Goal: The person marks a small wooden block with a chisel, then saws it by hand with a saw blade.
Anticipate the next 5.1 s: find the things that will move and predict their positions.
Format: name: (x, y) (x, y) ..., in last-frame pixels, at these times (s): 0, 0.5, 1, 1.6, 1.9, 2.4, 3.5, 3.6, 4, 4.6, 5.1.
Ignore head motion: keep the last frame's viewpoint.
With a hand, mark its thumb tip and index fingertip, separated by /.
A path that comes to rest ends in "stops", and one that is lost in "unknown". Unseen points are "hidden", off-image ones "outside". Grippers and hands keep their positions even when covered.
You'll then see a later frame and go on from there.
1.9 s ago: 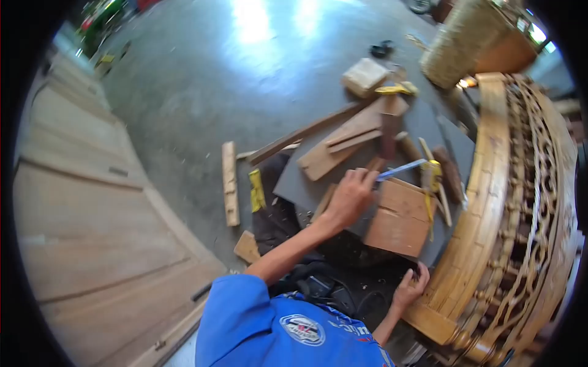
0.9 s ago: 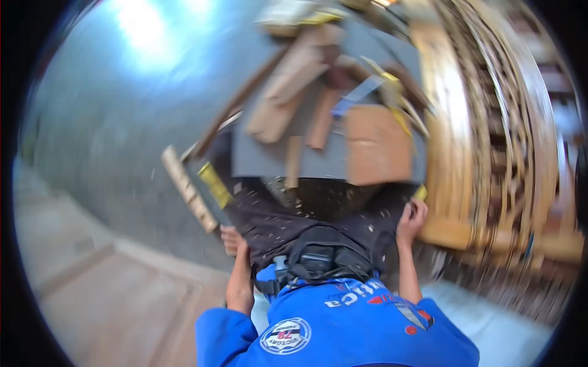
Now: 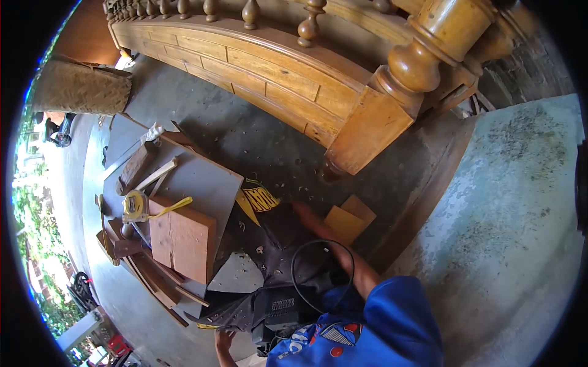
chisel with round wooden handle: (128, 228) (128, 228) (128, 228) (128, 228) (125, 214) (73, 310) (150, 264) (149, 263) (153, 263) (152, 256) (138, 263)
small narrow reddish wooden block: (164, 267) (164, 267) (164, 267) (164, 267) (164, 267) (164, 267) (149, 279) (147, 284) (155, 275) (160, 276) (168, 262)
left hand: (221, 325)/(223, 320) (156, 317)/(167, 310) (148, 287)/(153, 283) (115, 261)/(103, 251) (123, 232)/(116, 216) (74, 306)/(64, 304) (144, 279)/(144, 272) (142, 285)/(143, 275) (151, 278)/(145, 278) (162, 275)/(155, 275) (173, 264)/(164, 257)
right hand: (293, 213)/(289, 204) (275, 196)/(270, 191) (185, 179)/(178, 140) (137, 235)/(120, 218) (152, 242)/(137, 222) (114, 278)/(83, 252) (149, 274)/(145, 265) (148, 273)/(146, 263) (151, 272)/(148, 264) (151, 267)/(146, 256) (140, 273)/(130, 263)

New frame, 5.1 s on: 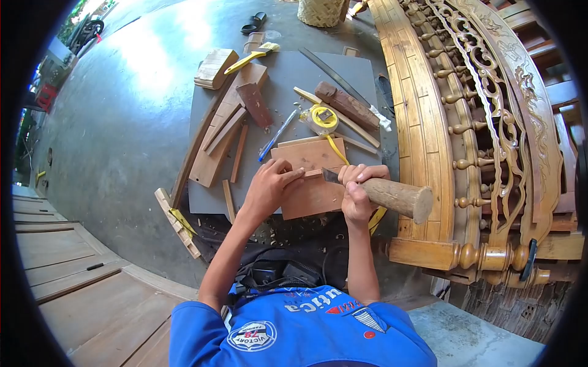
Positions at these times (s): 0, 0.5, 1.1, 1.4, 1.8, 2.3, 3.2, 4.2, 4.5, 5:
chisel with round wooden handle: (381, 192) (371, 194) (353, 131) (339, 115) (362, 118) (351, 111) (350, 109) (350, 119) (354, 118) (366, 137)
dark reddish wooden mallet: (347, 106) (347, 106) (347, 106) (341, 101) (335, 96) (417, 97) (396, 111) (387, 129) (361, 104) (352, 101)
small narrow reddish wooden block: (299, 177) (299, 179) (299, 150) (284, 158) stops
left hand: (299, 182)/(302, 171) (300, 185)/(304, 174) (306, 159)/(305, 142) (374, 133)/(363, 115) (393, 139)/(380, 126) (380, 128)/(370, 117) (375, 124)/(366, 116) (378, 131)/(373, 118) (375, 142)/(371, 123) (376, 162)/(374, 137)
right hand: (347, 183)/(364, 175) (337, 184)/(353, 179) (325, 131)/(332, 126) (333, 140)/(339, 105) (353, 117)/(361, 105) (445, 144)/(444, 68) (427, 156)/(438, 90) (404, 185)/(415, 129) (359, 130)/(368, 106) (356, 143)/(362, 96)

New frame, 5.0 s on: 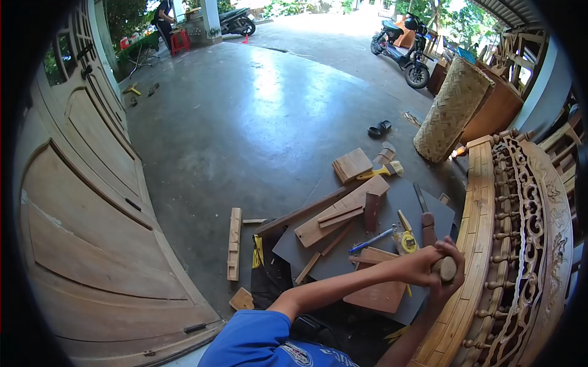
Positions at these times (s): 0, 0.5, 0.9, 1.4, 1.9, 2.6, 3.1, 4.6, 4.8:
chisel with round wooden handle: (441, 268) (434, 287) (427, 309) (436, 270) (417, 231) stops
saw blade with white wrapped grip: (424, 209) (424, 209) (424, 209) (424, 209) (424, 209) (455, 259) (415, 284) (397, 280) (398, 280)
small narrow reddish wooden block: (369, 261) (381, 258) (374, 271) (359, 279) (351, 279) (369, 280) (370, 272) stops
left hand: (439, 284)/(445, 269) (375, 270)/(384, 259) (375, 274)/(379, 266) (361, 283)/(364, 276) (355, 281)/(358, 274) (374, 279)/(374, 283) (370, 277)/(384, 271) (374, 283)/(384, 279) (374, 283)/(384, 280)
right hand: (441, 269)/(452, 245) (438, 287)/(446, 278) (439, 326)/(443, 311) (451, 280)/(446, 276) (429, 247)/(421, 243) (455, 260)/(452, 261) (379, 324)/(385, 318) (367, 317)/(391, 301) (372, 317)/(393, 304)

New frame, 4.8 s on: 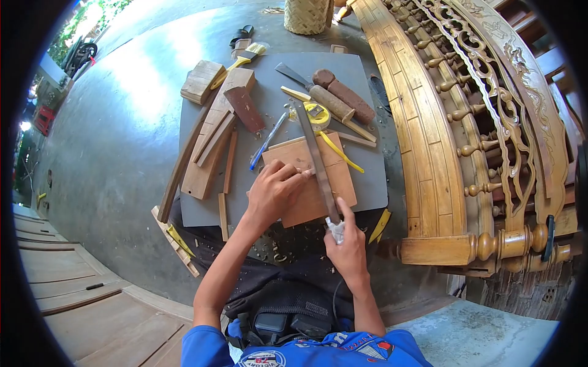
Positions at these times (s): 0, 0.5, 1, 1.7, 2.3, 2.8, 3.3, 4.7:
saw blade with white wrapped grip: (318, 166) (313, 164) (312, 177) (315, 181) (327, 199) (321, 199) (314, 195) (318, 193)
right hand: (331, 228)/(343, 197) (327, 231)/(338, 198) (330, 245)/(330, 208) (334, 248)/(335, 213) (339, 261)/(342, 231) (338, 268)/(339, 236) (338, 270)/(335, 240) (335, 253)/(334, 218)

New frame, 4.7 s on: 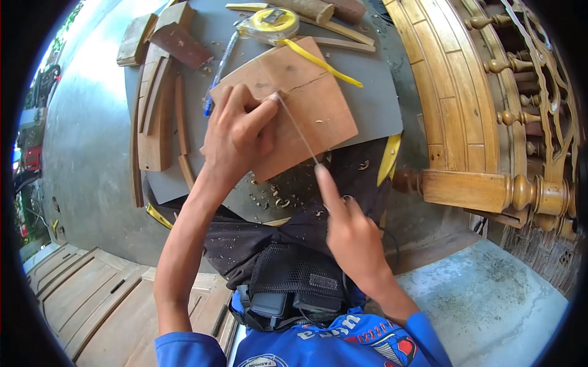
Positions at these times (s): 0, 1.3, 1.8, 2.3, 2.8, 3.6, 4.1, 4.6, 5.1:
saw blade with white wrapped grip: (296, 127) (331, 124) (303, 124) (308, 132) (286, 100) (270, 73) (277, 83) (291, 102) (275, 80)
small narrow reddish wooden block: (245, 120) (239, 114) (237, 112) (236, 114) (235, 113) (239, 119) stops
left hand: (263, 117)/(276, 102) (264, 100)/(257, 102) (264, 99)/(257, 90) (265, 102)/(259, 94) (265, 96)/(255, 92) (271, 108)/(266, 100) (271, 106)/(266, 99) stops
right hand: (334, 209)/(321, 163) (382, 262)/(377, 212) (354, 230)/(345, 187) (346, 232)/(344, 196) (330, 204)/(321, 158) (318, 174)/(312, 127) (321, 185)/(316, 142) (331, 200)/(323, 160) (317, 178)/(304, 127)

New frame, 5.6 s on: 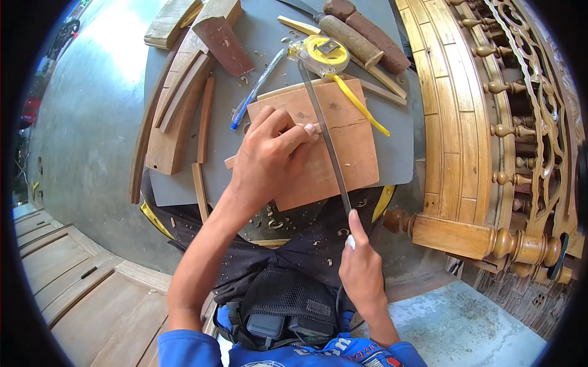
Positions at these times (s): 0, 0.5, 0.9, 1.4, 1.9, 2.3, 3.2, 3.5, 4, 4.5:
saw blade with white wrapped grip: (329, 144) (316, 117) (318, 121) (323, 137) (325, 133) (360, 130) (309, 120) (309, 122) (306, 122) (313, 134)
small narrow reddish wooden block: (274, 145) (277, 143) (279, 141) (282, 141) (281, 148) (268, 149) (258, 139) (258, 141) (260, 144) (259, 148)
left hand: (306, 138)/(309, 132) (312, 134)/(309, 132) (312, 135)/(309, 133) (311, 135)/(309, 133) (315, 148)/(315, 142) (300, 145)/(299, 132) (290, 133)/(289, 120) (294, 140)/(293, 129) (296, 140)/(295, 136) (294, 143)/(297, 136)
right hand: (346, 243)/(354, 208) (335, 211)/(341, 167) (328, 208)/(336, 159) (333, 225)/(342, 179) (344, 236)/(348, 192) (365, 240)/(380, 204) (341, 224)/(344, 179) (342, 228)/(342, 182) (337, 231)/(336, 186) (340, 242)/(343, 200)

